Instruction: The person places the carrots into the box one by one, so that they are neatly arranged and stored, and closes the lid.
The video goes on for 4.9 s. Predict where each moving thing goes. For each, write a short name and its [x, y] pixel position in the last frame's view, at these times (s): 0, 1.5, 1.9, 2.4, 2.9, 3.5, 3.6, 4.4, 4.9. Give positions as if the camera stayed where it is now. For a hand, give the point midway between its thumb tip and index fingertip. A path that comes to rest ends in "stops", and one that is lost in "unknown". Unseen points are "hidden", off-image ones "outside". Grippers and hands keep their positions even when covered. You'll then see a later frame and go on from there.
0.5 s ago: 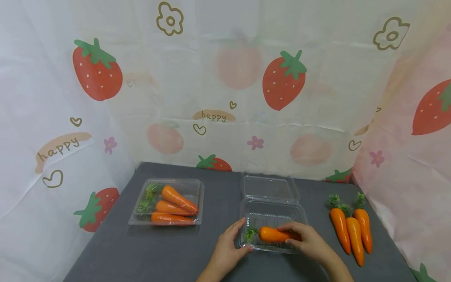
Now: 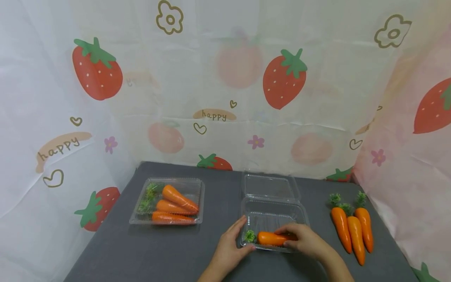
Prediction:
orange toy carrot: [342, 225] [342, 225] [342, 225] [343, 222] [343, 222] [339, 221] [338, 221] [333, 219] [331, 218]
right hand: [271, 232] [291, 220] [312, 213] [327, 216] [331, 218] [328, 222] stops

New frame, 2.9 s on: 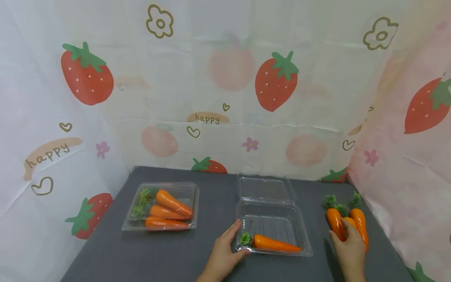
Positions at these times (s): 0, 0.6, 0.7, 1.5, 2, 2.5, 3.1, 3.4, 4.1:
orange toy carrot: [336, 224] [332, 223] [331, 223] [326, 221] [324, 220] [323, 216] [313, 210] [307, 208] [288, 214]
right hand: [326, 219] [324, 223] [323, 223] [323, 224] [323, 222] [322, 219] [313, 213] [308, 211] [292, 212]

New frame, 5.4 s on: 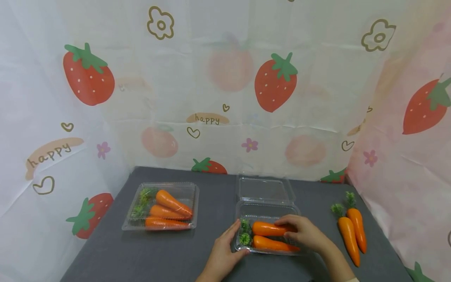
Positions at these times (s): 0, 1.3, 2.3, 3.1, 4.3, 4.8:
orange toy carrot: [349, 236] [349, 236] [349, 236] [346, 231] [337, 228] [338, 226]
right hand: [272, 223] [270, 218] [318, 208] [335, 217] [331, 220] [331, 217]

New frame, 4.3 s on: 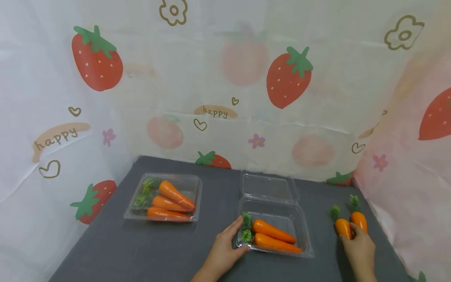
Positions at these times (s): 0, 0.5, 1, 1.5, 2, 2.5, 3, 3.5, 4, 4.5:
orange toy carrot: [345, 233] [346, 231] [339, 224] [331, 218] [316, 214] [298, 213] [287, 212] [279, 213] [274, 213] [272, 216]
right hand: [335, 223] [336, 220] [328, 214] [319, 209] [305, 206] [288, 206] [278, 205] [269, 205] [264, 206] [262, 208]

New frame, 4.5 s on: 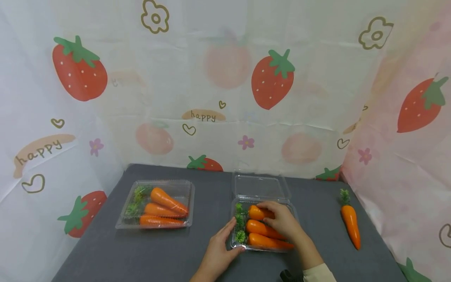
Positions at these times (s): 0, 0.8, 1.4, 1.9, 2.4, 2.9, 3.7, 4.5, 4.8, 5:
right hand: [254, 208] [253, 209] [255, 209] [266, 205] [293, 201] [314, 204] [340, 209] [341, 211] stops

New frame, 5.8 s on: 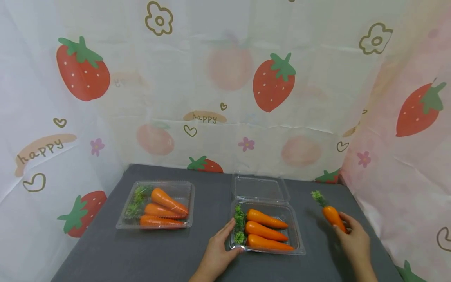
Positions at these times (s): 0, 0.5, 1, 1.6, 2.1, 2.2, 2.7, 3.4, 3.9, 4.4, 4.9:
orange toy carrot: [335, 220] [321, 219] [305, 218] [289, 218] [277, 218] [275, 217] [266, 217] [265, 219] stops
right hand: [327, 214] [313, 212] [297, 212] [282, 212] [270, 211] [268, 211] [260, 210] [259, 213] [259, 213] [262, 214] [270, 211]

